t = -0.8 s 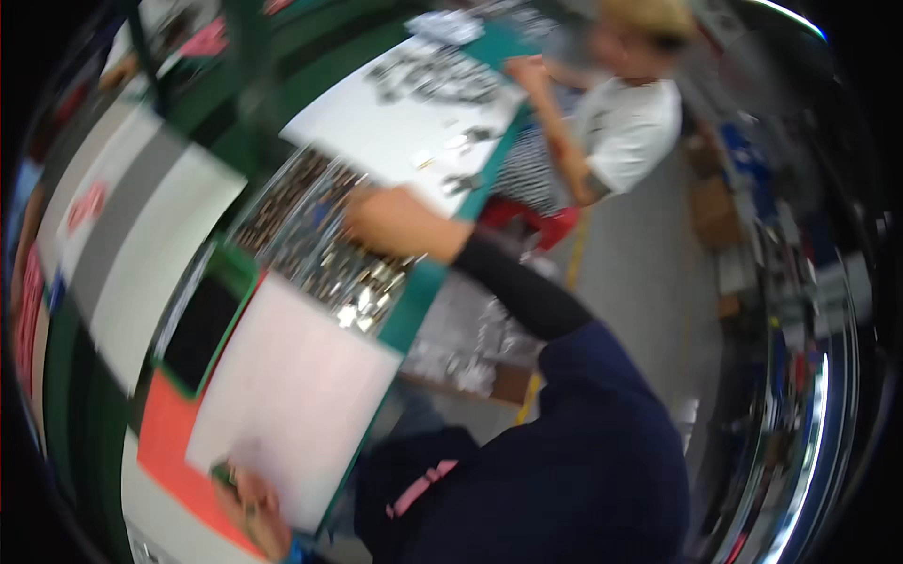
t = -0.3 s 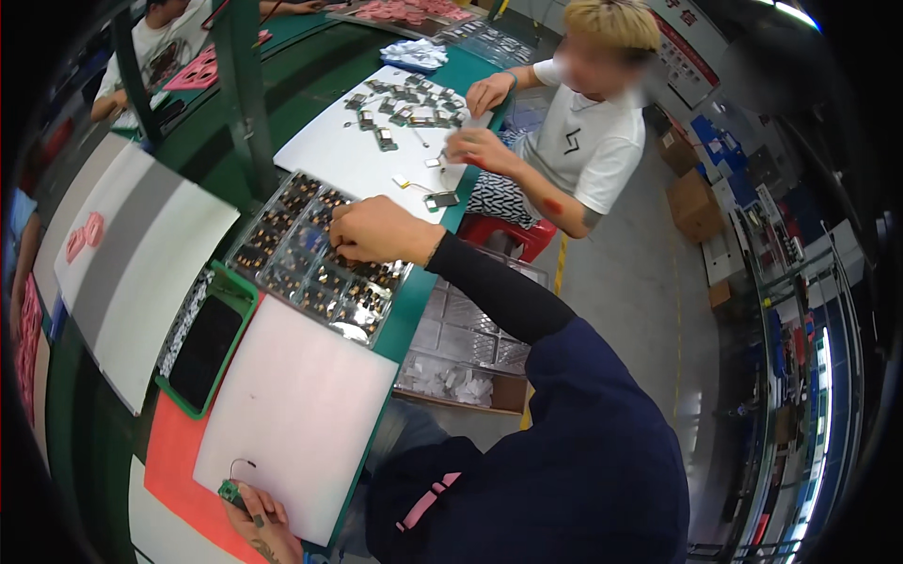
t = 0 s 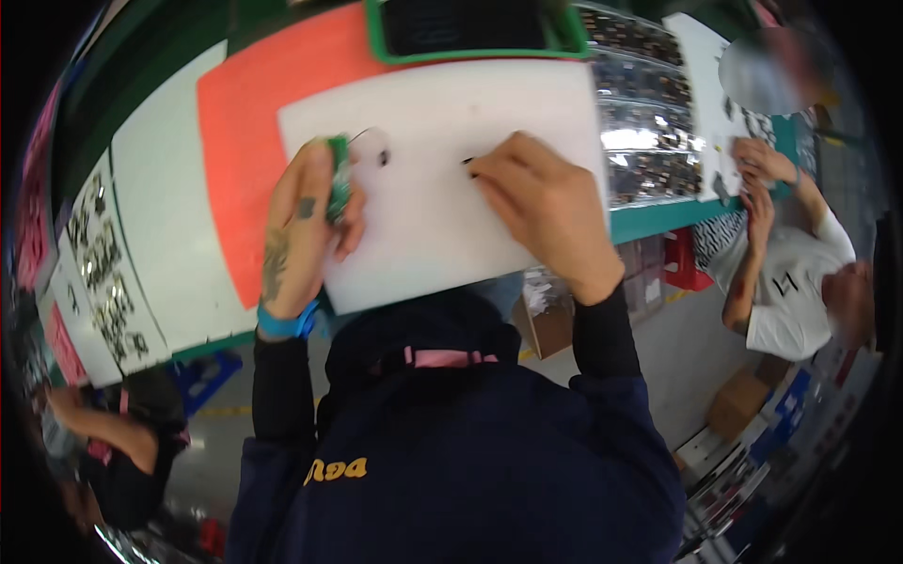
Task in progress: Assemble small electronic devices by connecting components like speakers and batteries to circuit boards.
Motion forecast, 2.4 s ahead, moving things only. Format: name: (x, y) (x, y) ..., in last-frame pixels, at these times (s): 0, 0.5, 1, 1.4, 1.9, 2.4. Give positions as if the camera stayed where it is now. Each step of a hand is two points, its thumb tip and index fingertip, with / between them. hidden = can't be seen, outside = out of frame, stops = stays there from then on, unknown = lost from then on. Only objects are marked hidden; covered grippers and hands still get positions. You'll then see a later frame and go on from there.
green circuit board with wired speaker: (339, 176) (339, 180) (345, 178) (348, 179) (347, 156) hidden
small black camera module with gold flex connector: (470, 165) (395, 173) (369, 176) (370, 178) hidden hidden
left hand: (312, 147)/(349, 163) (299, 140)/(364, 174) (315, 136)/(374, 175) (322, 138)/(364, 190) (354, 178)/(364, 183) (90, 284)/(84, 280)
right hand: (494, 182)/(487, 168) (405, 192)/(406, 169) (377, 195)/(373, 173) (377, 200)/(373, 180) (390, 191)/(383, 173) (419, 154)/(415, 130)

